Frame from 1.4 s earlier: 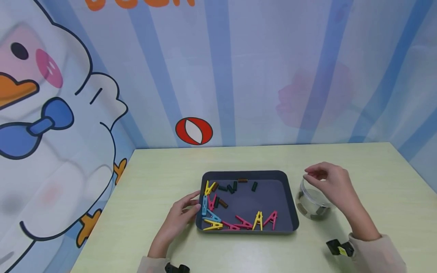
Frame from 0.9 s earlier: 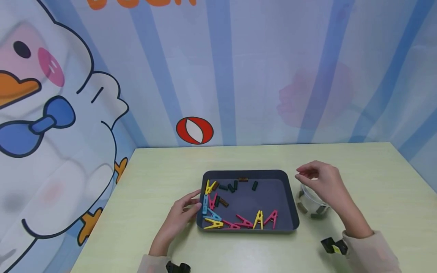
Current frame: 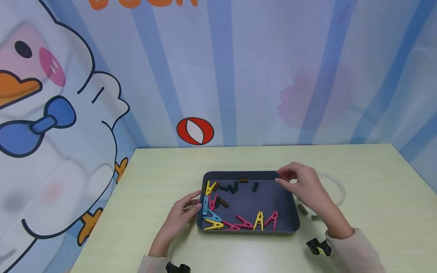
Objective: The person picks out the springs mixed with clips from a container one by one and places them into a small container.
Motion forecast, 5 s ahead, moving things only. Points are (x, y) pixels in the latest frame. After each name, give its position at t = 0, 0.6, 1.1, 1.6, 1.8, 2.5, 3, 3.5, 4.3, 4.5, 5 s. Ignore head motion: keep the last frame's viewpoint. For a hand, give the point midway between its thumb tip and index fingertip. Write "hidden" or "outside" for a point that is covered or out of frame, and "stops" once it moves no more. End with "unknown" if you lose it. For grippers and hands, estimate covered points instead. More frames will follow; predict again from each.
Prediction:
right hand: (271, 174) (260, 178) (255, 180) (253, 180) stops

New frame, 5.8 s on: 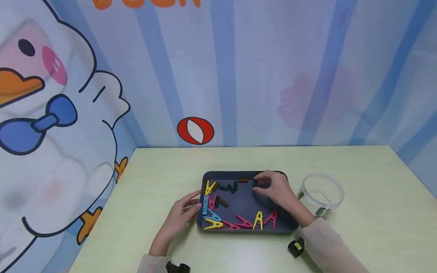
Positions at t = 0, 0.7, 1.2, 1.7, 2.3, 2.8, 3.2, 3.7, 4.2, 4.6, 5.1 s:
dark green spring: (255, 184) (257, 185) (266, 185) (279, 184) (295, 181) (309, 181) (317, 182) (318, 184) (314, 189) (311, 193) (311, 193)
right hand: (251, 180) (253, 182) (262, 183) (273, 182) (288, 179) (300, 177) (308, 178) stops

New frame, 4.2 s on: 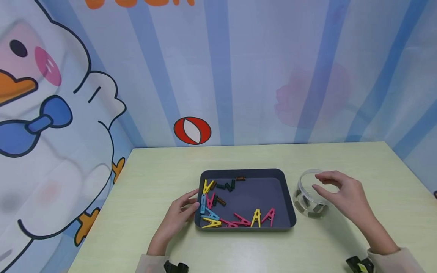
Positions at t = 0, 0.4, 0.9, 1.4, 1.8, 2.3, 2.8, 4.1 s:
right hand: (307, 178) (306, 177) (305, 176) (303, 174) (299, 172) (290, 171) (278, 170) (249, 176)

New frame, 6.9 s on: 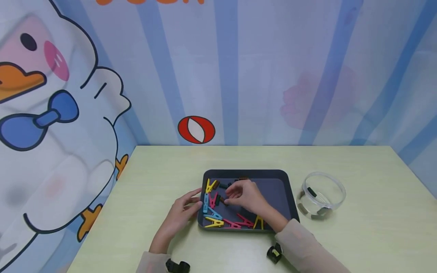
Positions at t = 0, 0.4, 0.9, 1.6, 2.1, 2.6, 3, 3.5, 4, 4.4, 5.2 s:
brown spring: (223, 200) (223, 200) (223, 200) (224, 200) (225, 200) (226, 199) (227, 199) (227, 197) (228, 195) (230, 193) (238, 188)
right hand: (225, 193) (224, 195) (224, 196) (225, 196) (226, 195) (226, 195) (227, 195) (227, 194) (227, 191) (230, 190) (238, 186)

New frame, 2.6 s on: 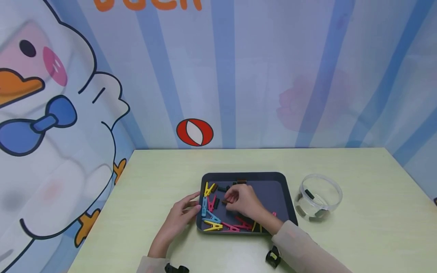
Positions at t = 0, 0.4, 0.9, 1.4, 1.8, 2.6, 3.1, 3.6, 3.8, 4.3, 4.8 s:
brown spring: (225, 202) (225, 202) (226, 200) (226, 197) (229, 195) (236, 191) (242, 187) (250, 184) (255, 183) (262, 180) (273, 176)
right hand: (225, 198) (225, 198) (225, 197) (225, 194) (228, 193) (236, 189) (241, 186) (249, 183) (253, 182) (261, 179) (270, 175)

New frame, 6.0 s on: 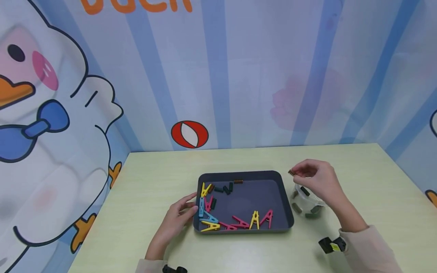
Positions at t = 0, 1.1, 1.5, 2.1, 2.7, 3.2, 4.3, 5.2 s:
brown spring: (292, 173) (304, 178) (305, 179) hidden hidden hidden hidden hidden
right hand: (286, 172) (297, 176) (298, 177) (298, 177) (297, 174) (293, 172) (279, 170) (254, 177)

